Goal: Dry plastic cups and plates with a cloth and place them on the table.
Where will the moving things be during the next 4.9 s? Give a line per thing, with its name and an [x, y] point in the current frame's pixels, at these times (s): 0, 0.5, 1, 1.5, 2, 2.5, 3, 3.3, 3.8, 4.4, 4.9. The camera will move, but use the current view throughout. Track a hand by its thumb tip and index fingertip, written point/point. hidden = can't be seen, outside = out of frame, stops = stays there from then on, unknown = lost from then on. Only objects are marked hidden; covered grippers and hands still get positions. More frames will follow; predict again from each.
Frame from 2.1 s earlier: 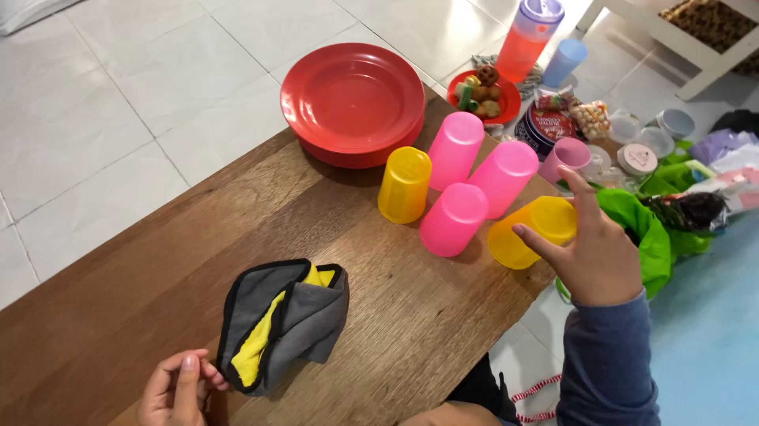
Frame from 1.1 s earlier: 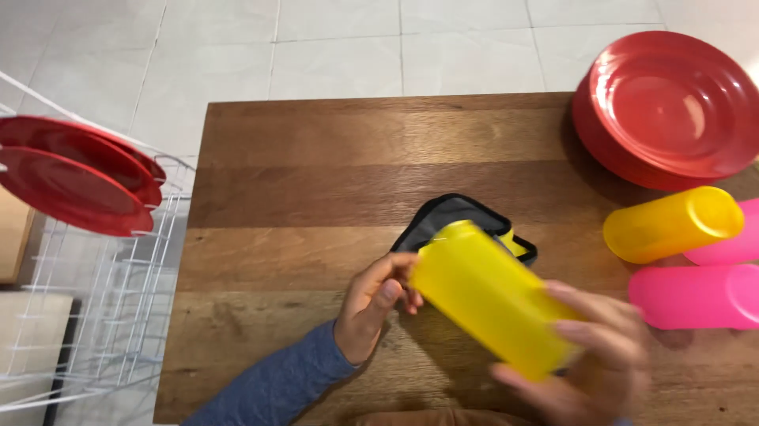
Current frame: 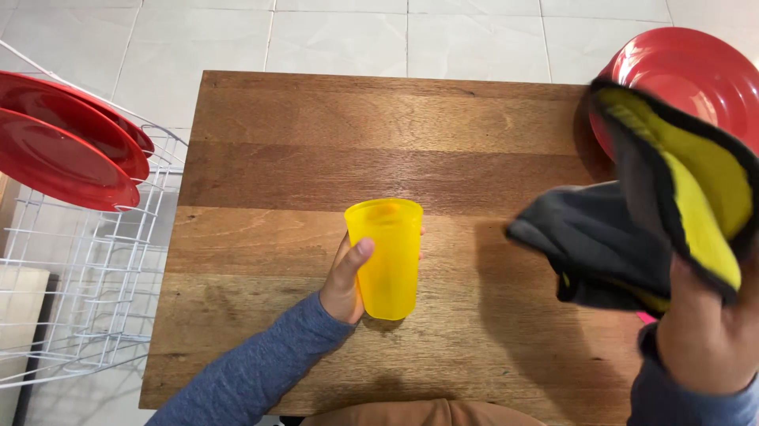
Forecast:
yellow plastic cup: [385, 258] [413, 298] [422, 295] [426, 266] [425, 262] [419, 287] [439, 200] [434, 196] [418, 285] [417, 286] [427, 282]
grey and yellow cloth: [640, 207] [446, 255] [462, 250] [465, 218] [470, 222] [479, 239] [477, 253] [478, 249] [480, 233] [478, 232] [477, 223]
left hand: [369, 241]/[401, 213] [412, 211]/[460, 219] [424, 210]/[467, 219] [422, 195]/[465, 203] [427, 196]/[469, 204] [431, 196]/[471, 204] [427, 199]/[467, 206] [423, 195]/[461, 200] [428, 202]/[466, 207] stops
right hand: [675, 241]/[715, 187] [449, 301]/[427, 253] [470, 287]/[440, 245] [467, 277]/[445, 205] [473, 284]/[454, 214] [482, 283]/[450, 241] [478, 283]/[440, 259] [480, 306]/[433, 261] [481, 298]/[447, 236] [483, 304]/[445, 237] [479, 290]/[455, 224]

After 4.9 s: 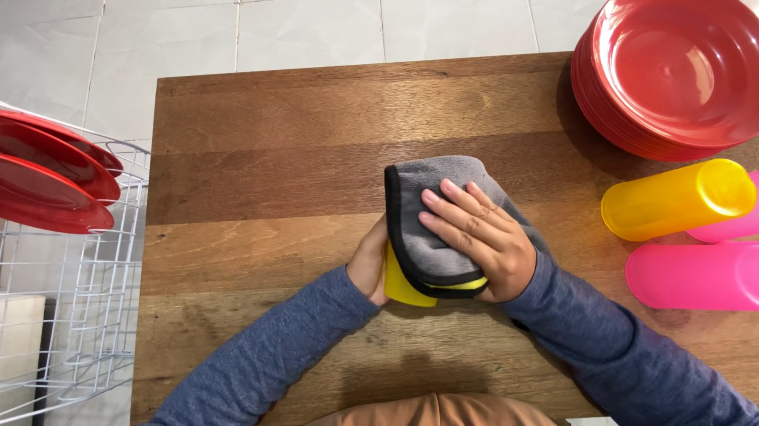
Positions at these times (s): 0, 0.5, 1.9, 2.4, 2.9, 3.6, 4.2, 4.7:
yellow plastic cup: [402, 284] [386, 285] [429, 223] [390, 230] [434, 253] [439, 235] [435, 244] [429, 246]
grey and yellow cloth: [441, 222] [438, 236] [517, 201] [433, 250] [495, 250] [501, 247] [456, 332] [433, 336]
left hand: [392, 201]/[433, 198] [390, 196]/[428, 193] [449, 273]/[423, 184] [417, 227]/[417, 191] [459, 278]/[484, 263] [440, 238]/[413, 178] [430, 247]/[435, 201] [433, 248]/[435, 210]
right hand: [444, 298]/[417, 226] [431, 286]/[407, 238] [518, 201]/[509, 168] [440, 341]/[427, 246] [430, 362]/[407, 277] [430, 346]/[416, 249] [521, 313]/[430, 235] [471, 313]/[424, 239]

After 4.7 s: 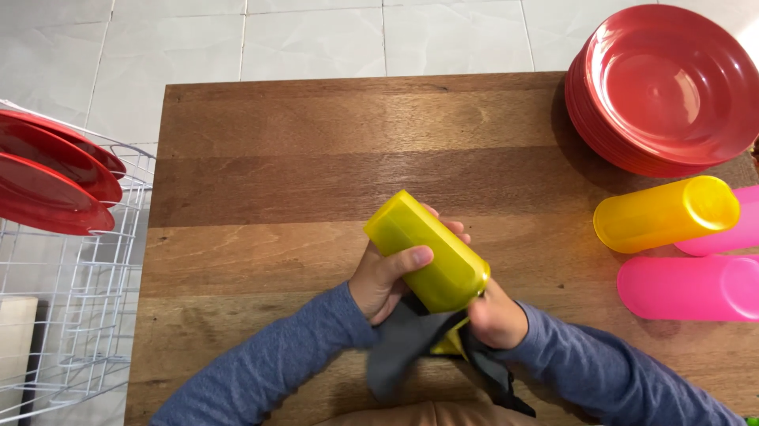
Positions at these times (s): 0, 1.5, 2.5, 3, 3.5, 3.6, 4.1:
yellow plastic cup: [427, 251] [370, 210] outside outside outside outside outside
grey and yellow cloth: [429, 338] [416, 247] [414, 235] [409, 216] stops
left hand: [431, 253]/[433, 217] [405, 224]/[388, 183] [19, 32]/outside outside outside outside outside
right hand: [466, 316]/[422, 245] [436, 306]/[414, 256] [449, 284]/[403, 241] [440, 239]/[408, 231] [441, 235]/[410, 228] [439, 237]/[408, 230] [427, 258]/[403, 234]

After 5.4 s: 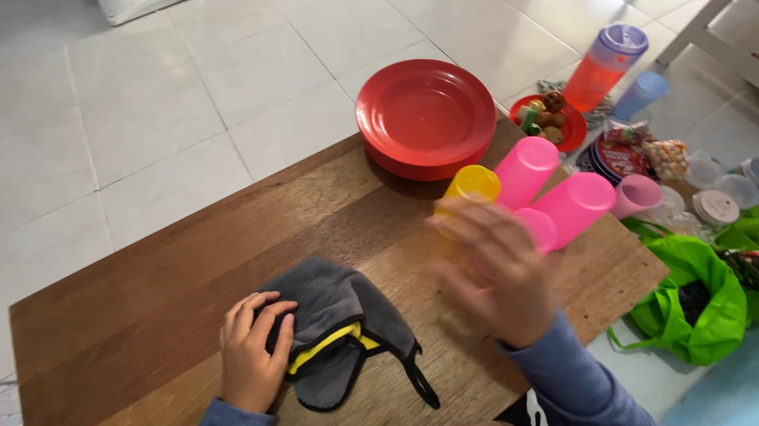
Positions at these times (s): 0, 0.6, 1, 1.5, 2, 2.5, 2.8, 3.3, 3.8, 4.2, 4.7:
grey and yellow cloth: [334, 325] [334, 325] [334, 325] [334, 325] [352, 314] [301, 365] [301, 365] [307, 370] [309, 368] [299, 406] [310, 391]
pink plastic cup: [531, 231] [517, 249] [419, 309] [299, 368] [299, 341] [292, 299] [298, 304] [303, 310] [295, 312] [291, 329] [289, 325]
left hand: [289, 318]/[294, 307] [277, 316]/[287, 303] [283, 383]/[277, 338] [292, 406]/[209, 368] [226, 362]/[257, 324] [251, 329]/[287, 309] [271, 327]/[309, 307] [251, 340]/[290, 344] [264, 335]/[281, 367] [243, 335]/[277, 344] [235, 334]/[274, 325]
right hand: [432, 267]/[439, 221] [510, 255]/[558, 206] [387, 368]/[413, 294] [288, 323]/[261, 302] [338, 283]/[333, 266] outside/[258, 417] outside/[257, 409] [301, 403]/[274, 405] [300, 385]/[269, 403] outside [305, 423]/outside

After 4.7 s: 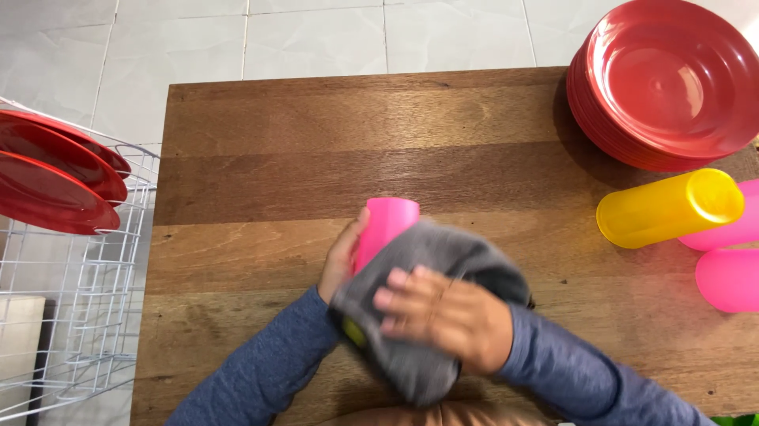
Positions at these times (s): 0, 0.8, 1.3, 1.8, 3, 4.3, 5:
grey and yellow cloth: [421, 305] [433, 285] [423, 311] [435, 288] [435, 264] [441, 265] [437, 296]
pink plastic cup: [384, 230] [393, 222] [380, 233] [386, 226] [402, 303] [380, 254] [361, 226]
left hand: [370, 215]/[405, 227] [381, 224]/[415, 232] [362, 212]/[404, 236] [368, 217]/[397, 220] [389, 227]/[419, 232] [414, 276]/[399, 213] [408, 256]/[419, 227]
right hand: [432, 336]/[389, 321] [454, 325]/[409, 293] [441, 341]/[393, 328] [448, 335]/[407, 295] [452, 300]/[431, 252] [464, 303]/[431, 248] [460, 330]/[416, 291]

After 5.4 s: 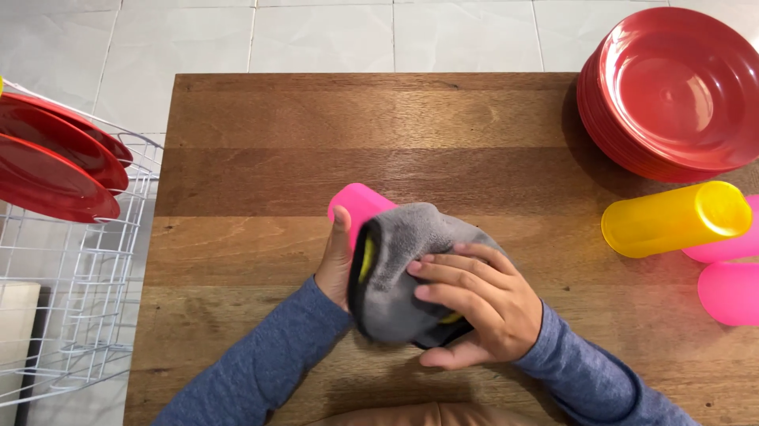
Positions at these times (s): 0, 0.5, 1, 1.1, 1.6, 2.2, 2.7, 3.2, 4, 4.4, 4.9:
grey and yellow cloth: [415, 272] [468, 263] [414, 291] [401, 303] [416, 321] [433, 321] [424, 303] [419, 298] [433, 310] [421, 296] [425, 296]
pink plastic cup: [358, 209] [417, 270] [376, 231] [382, 239] [422, 271] [428, 259] [433, 261] [428, 259] [432, 249] [432, 258] [432, 256]
left hand: [340, 214]/[405, 212] [398, 261]/[385, 217] [334, 193]/[359, 189] [344, 198]/[368, 195] [395, 246]/[391, 225] [394, 255]/[396, 226] [379, 223]/[407, 217] [382, 225]/[407, 217] [387, 232]/[401, 212] [389, 221]/[404, 209] [393, 225]/[406, 207]
right hand: [426, 361]/[419, 290] [403, 356]/[399, 283] [423, 339]/[425, 264] [427, 325]/[411, 272] [420, 318]/[407, 282] [437, 306]/[450, 273] [445, 312]/[452, 300] [437, 295]/[456, 296] [441, 295]/[436, 273] [449, 306]/[459, 297] [440, 291]/[453, 295]

